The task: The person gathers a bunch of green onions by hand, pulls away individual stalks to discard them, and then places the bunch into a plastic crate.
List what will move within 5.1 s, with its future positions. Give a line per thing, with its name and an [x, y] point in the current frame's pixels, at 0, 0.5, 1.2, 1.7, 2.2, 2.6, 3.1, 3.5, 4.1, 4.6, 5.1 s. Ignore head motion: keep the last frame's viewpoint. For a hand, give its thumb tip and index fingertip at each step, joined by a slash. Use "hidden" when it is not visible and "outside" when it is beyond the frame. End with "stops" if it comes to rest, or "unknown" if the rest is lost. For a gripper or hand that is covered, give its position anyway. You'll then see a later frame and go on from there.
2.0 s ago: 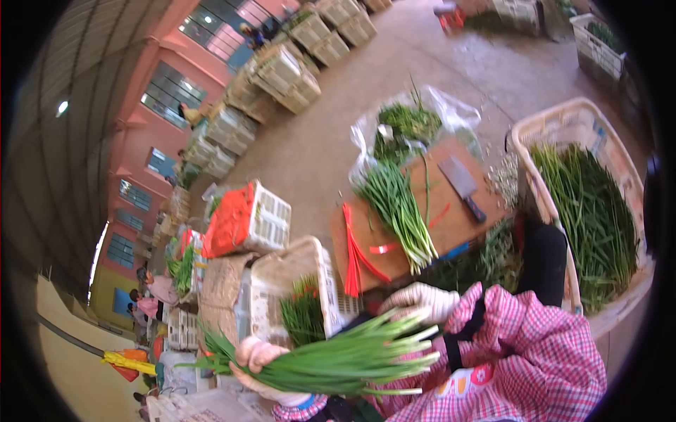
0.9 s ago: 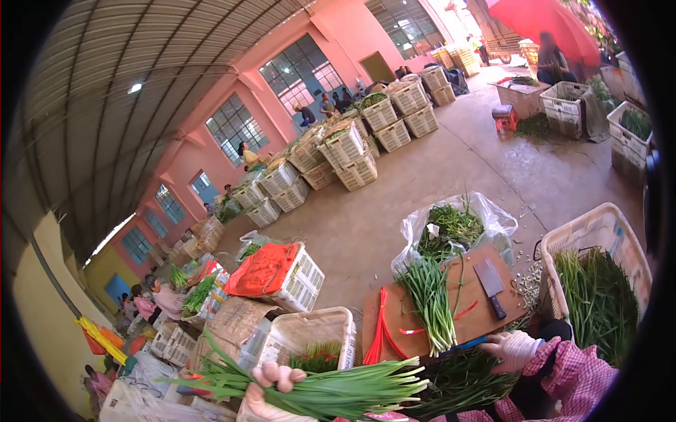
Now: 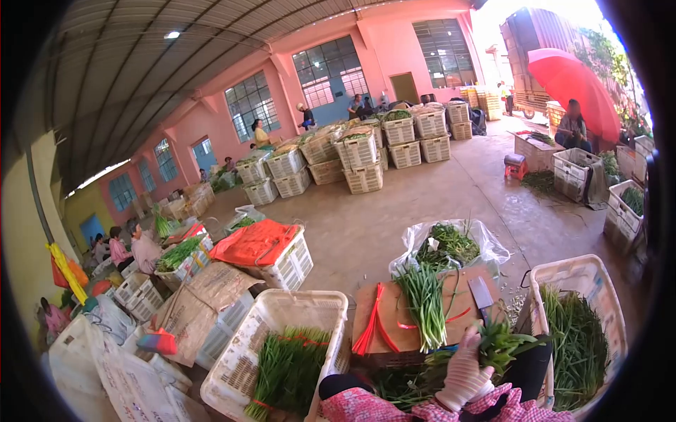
bunch of green onions: [491, 350] [473, 303] [431, 332] [401, 376] [361, 378] [343, 371] [351, 377] [346, 380] [338, 368] [345, 382] [346, 388]
left hand: [490, 360]/[484, 328] [408, 379]/[392, 353] [431, 367]/[416, 341] [431, 382]/[424, 368] [305, 370]/[319, 374] [276, 381]/[289, 380] [280, 389]/[292, 388] [273, 384]/[288, 386] [268, 371]/[281, 373] [293, 377]/[303, 381] [304, 380]/[312, 380]
right hand: [484, 347]/[477, 336] [494, 280]/[488, 278] [443, 359]/[424, 357] [413, 400]/[391, 394] [439, 367]/[436, 364] [459, 354]/[452, 356] [457, 342]/[449, 332] [432, 362]/[429, 359] [459, 365]/[454, 353] [418, 382]/[415, 374] [415, 398]/[412, 394]

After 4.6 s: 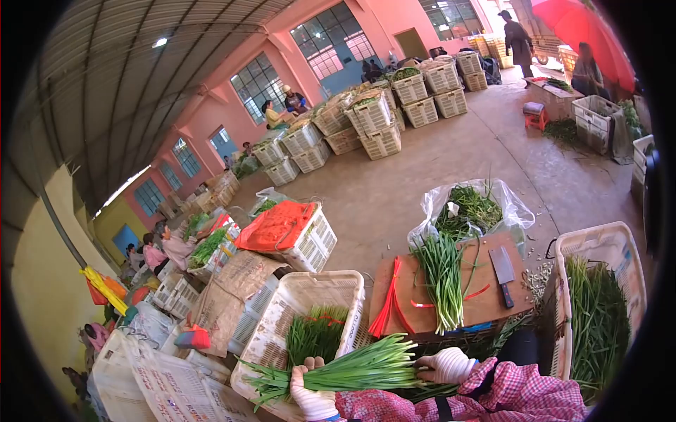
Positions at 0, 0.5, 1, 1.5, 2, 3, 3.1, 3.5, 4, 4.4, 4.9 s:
bunch of green onions: [343, 375] [340, 382] [353, 382] [357, 377] [320, 353] [346, 357] [346, 355] [358, 354] [357, 358] [355, 363] [327, 365]
single green onion leaf: hidden hidden hidden [467, 319] [460, 336] hidden hidden hidden hidden hidden hidden
left hand: [292, 369]/[302, 374] [300, 373]/[307, 373] [307, 375]/[315, 378] [303, 378]/[311, 380] [261, 372]/[269, 372] [281, 373]/[290, 373] [284, 372]/[291, 373] [293, 367]/[298, 365] [293, 364]/[299, 363] [289, 353]/[300, 351] [260, 365]/[269, 360]
right hand: [418, 376]/[420, 364] [415, 392]/[415, 385] [426, 376]/[425, 373] [457, 338]/[450, 341] [465, 367]/[463, 361] [417, 372]/[414, 356] [420, 380]/[416, 365] [457, 352]/[448, 353] [414, 352]/[407, 353] [439, 397]/[433, 399] [479, 370]/[470, 358]

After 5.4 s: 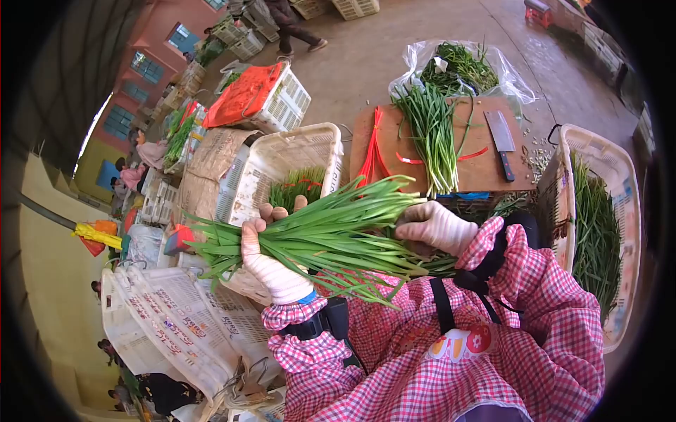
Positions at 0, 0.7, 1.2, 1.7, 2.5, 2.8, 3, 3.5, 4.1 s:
bunch of green onions: [312, 234] [322, 240] [348, 237] [403, 231] [402, 228] [361, 231] [345, 236] [338, 236] [364, 239]
single green onion stalk: hidden [449, 222] [469, 190] hidden hidden hidden hidden hidden hidden
single green onion stalk: hidden hidden hidden [395, 156] [412, 185] [425, 112] [430, 50] hidden hidden
left hand: [245, 225]/[261, 232] [235, 249]/[251, 249] [309, 222]/[322, 223] [417, 225]/[416, 234] [409, 220]/[412, 223] [332, 218]/[344, 211] [297, 224]/[309, 230] [328, 222]/[335, 224] [384, 228]/[382, 216]
right hand: [397, 233]/[394, 236] [509, 217]/[502, 219] [494, 176]/[484, 176] [427, 165]/[418, 170] [422, 201]/[410, 187] [449, 65]/[439, 70] [445, 62]/[438, 53] [444, 175]/[439, 163] [374, 219]/[372, 211]

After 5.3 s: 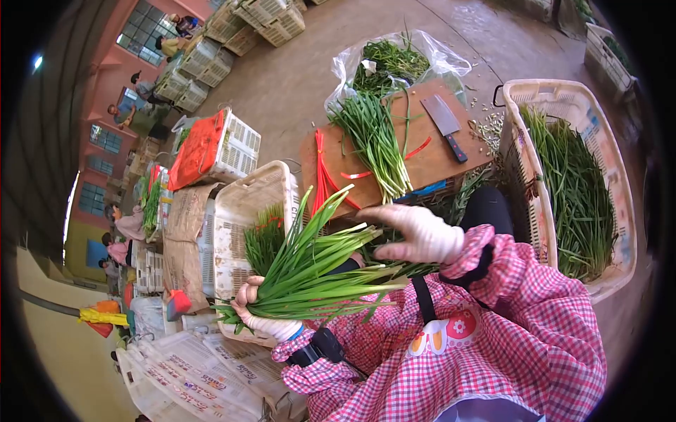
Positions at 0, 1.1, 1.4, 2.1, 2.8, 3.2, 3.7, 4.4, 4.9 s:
bunch of green onions: [306, 276] [319, 277] [318, 281] [304, 283] [284, 260] [353, 203] [367, 193] [358, 202] [358, 205]
left hand: [232, 296]/[248, 306] [234, 299]/[242, 305] [227, 289]/[238, 299] [225, 277]/[238, 280] [259, 237]/[270, 241] [322, 230]/[300, 185] [370, 271]/[392, 252] [385, 232]/[395, 228] [380, 237]/[391, 231]
right hand: [381, 248]/[366, 218] [386, 241]/[374, 220] [386, 259]/[371, 246] [395, 242]/[384, 215] [363, 304]/[341, 230] [345, 237]/[333, 211] [355, 194]/[354, 202] [396, 224]/[397, 219] [399, 227]/[398, 227]

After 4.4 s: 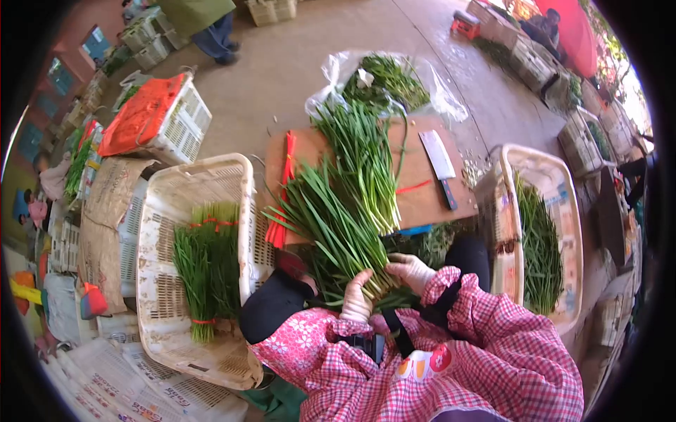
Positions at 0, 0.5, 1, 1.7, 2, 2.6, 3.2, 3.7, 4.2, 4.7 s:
bunch of green onions: [338, 230] [339, 234] [338, 238] [342, 282] [331, 293] [323, 284] [357, 287] [362, 272] [367, 280] [277, 278]
left hand: [366, 270]/[375, 266] [360, 275]/[371, 269] [366, 282]/[373, 275] [369, 374]/[378, 366] [350, 386]/[356, 383] [341, 376]/[340, 367] [372, 384]/[379, 370] [367, 378]/[375, 368] [366, 378]/[374, 370] [301, 371]/[298, 354]
right hand: [385, 265]/[380, 257] [385, 268]/[380, 266] [382, 297]/[376, 273] [410, 291]/[388, 272] [417, 287]/[407, 294] [468, 288]/[463, 276] [422, 318]/[414, 303] [390, 297]/[377, 277] [405, 295]/[391, 289] [512, 272]/[501, 274]

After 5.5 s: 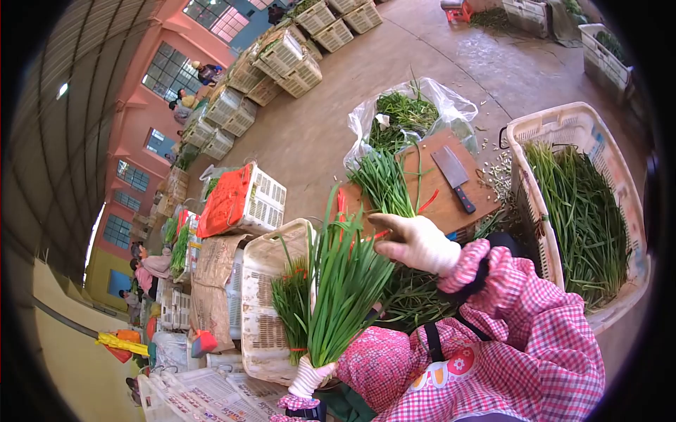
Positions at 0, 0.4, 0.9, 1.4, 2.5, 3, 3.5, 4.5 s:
bunch of green onions: [340, 287] [321, 298] [347, 290] [353, 292] [353, 306] [359, 303] [365, 300] [339, 311]
left hand: [334, 362]/[331, 352] [313, 358]/[305, 345] [315, 348]/[303, 329] [312, 351]/[298, 327] [304, 355]/[287, 332] unknown
right hand: [382, 248]/[375, 223] [398, 262]/[400, 267] [438, 231]/[429, 223] [425, 268]/[420, 264] [453, 307]/[435, 309] unknown

